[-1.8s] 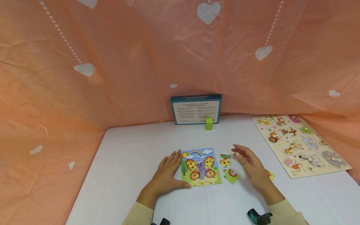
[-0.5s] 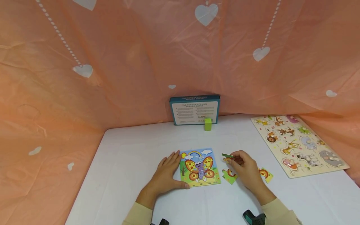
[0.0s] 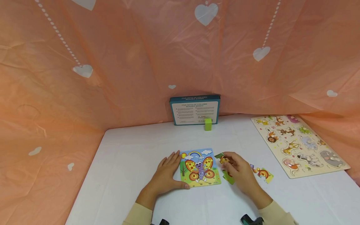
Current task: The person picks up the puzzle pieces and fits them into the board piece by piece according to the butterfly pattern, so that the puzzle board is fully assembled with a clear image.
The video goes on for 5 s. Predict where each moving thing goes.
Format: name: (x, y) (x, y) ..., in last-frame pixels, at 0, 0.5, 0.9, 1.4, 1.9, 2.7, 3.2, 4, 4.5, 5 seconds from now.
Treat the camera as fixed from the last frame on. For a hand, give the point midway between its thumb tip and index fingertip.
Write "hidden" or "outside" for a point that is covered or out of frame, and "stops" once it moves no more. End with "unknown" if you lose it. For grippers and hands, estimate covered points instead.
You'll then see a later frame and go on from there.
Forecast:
puzzle piece with tree and yellow wing: (222, 158) (206, 164) (196, 166) (188, 166) stops
right hand: (221, 159) (207, 165) (198, 165) (190, 164) (191, 164) (186, 174) (186, 175) (215, 158) (235, 149) (220, 170)

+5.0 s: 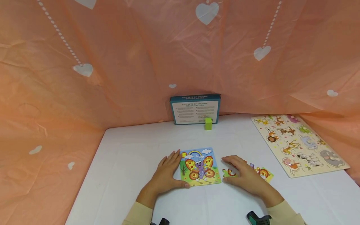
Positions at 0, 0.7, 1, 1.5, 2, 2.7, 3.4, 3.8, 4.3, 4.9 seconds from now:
green corner puzzle piece with orange wing: (229, 174) (233, 173) (234, 173) (235, 172) (229, 172) (219, 172) (204, 173) (195, 173) (190, 177) (190, 178)
right hand: (220, 169) (222, 174) (225, 176) (229, 174) (225, 169) (214, 165) (201, 168) (193, 169) (189, 173) (188, 172)

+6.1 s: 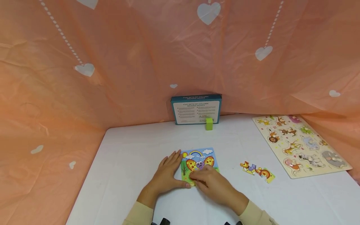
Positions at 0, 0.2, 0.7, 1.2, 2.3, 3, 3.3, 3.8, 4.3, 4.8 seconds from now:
puzzle piece with purple butterfly body: (249, 167) (249, 167) (249, 167) hidden (250, 166) (250, 164) (247, 164) (239, 169) (228, 174) (215, 173)
right hand: (189, 179) (191, 179) (210, 169) (241, 153) (240, 164) (243, 163) (242, 160) (236, 163) (225, 168) (214, 170)

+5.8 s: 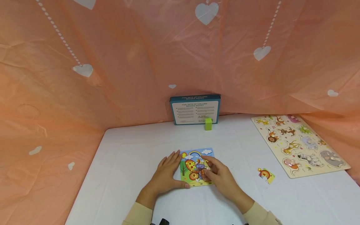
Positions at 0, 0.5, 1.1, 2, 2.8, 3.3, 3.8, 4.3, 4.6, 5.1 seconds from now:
right hand: (200, 165) (201, 168) (198, 173) (204, 171) (249, 155) (261, 155) (255, 167) (260, 171) (265, 176) (260, 178)

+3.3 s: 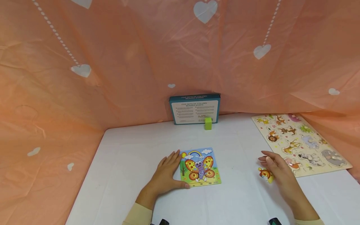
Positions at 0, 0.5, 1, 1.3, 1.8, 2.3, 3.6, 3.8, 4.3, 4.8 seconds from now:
puzzle piece with orange wing and yellow-green edge: (266, 175) (266, 174) (264, 179) (268, 182) (265, 180) (257, 178) (212, 173) stops
right hand: (261, 155) (255, 167) (260, 171) (266, 176) (261, 178) (254, 174) (212, 170) (212, 170) (214, 171) (209, 178)

